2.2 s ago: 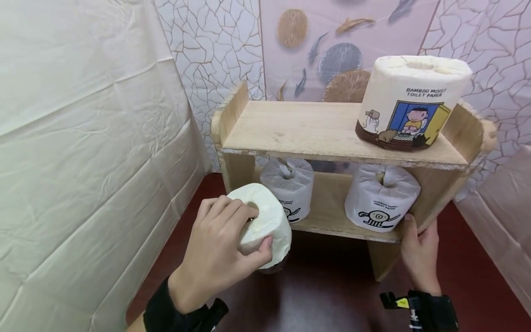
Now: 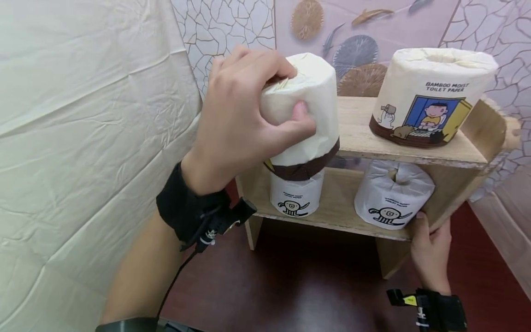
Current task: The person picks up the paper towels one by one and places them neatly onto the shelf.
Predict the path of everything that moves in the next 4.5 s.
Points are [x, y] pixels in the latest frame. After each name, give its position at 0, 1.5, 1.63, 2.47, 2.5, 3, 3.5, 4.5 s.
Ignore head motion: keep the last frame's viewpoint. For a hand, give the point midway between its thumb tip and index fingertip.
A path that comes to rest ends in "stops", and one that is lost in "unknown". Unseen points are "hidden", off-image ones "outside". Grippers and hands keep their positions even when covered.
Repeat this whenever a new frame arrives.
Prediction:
cream toilet paper roll with cartoon wrapper: [300, 117] [309, 98] [310, 98] [308, 95] [308, 95] [308, 95] [309, 95] [304, 94]
left hand: [302, 98] [339, 59] [339, 69] [329, 75] [328, 75] [316, 77] [318, 74] [341, 76]

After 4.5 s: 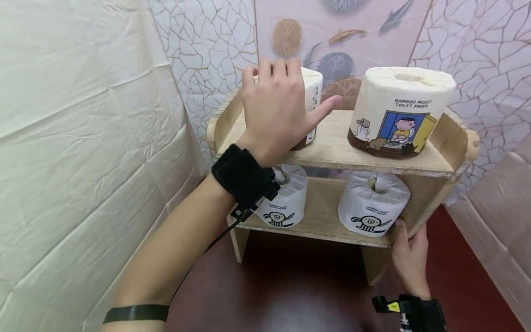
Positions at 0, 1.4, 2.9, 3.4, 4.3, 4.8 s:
cream toilet paper roll with cartoon wrapper: [285, 108] [291, 109] [291, 108] [296, 108] stops
left hand: [319, 91] [304, 94] [320, 87] [321, 87] [310, 90] [306, 92]

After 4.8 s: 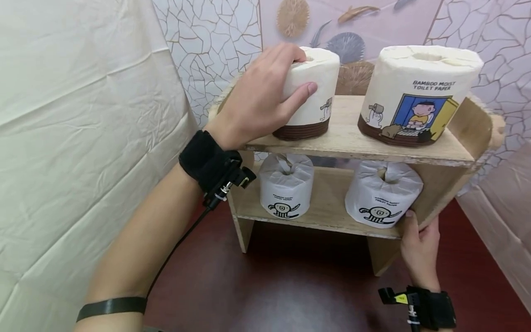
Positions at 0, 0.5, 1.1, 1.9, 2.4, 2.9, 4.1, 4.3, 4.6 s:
left hand: [314, 76] [323, 70] [337, 72] [326, 78] [322, 72] [319, 74] [314, 77] stops

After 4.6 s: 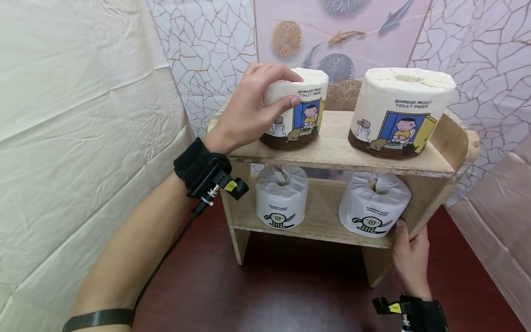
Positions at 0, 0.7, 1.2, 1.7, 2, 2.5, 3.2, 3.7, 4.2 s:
left hand: [305, 94] [314, 90] [320, 90] [325, 88] [325, 84] [323, 87] [320, 87] [316, 90] unknown

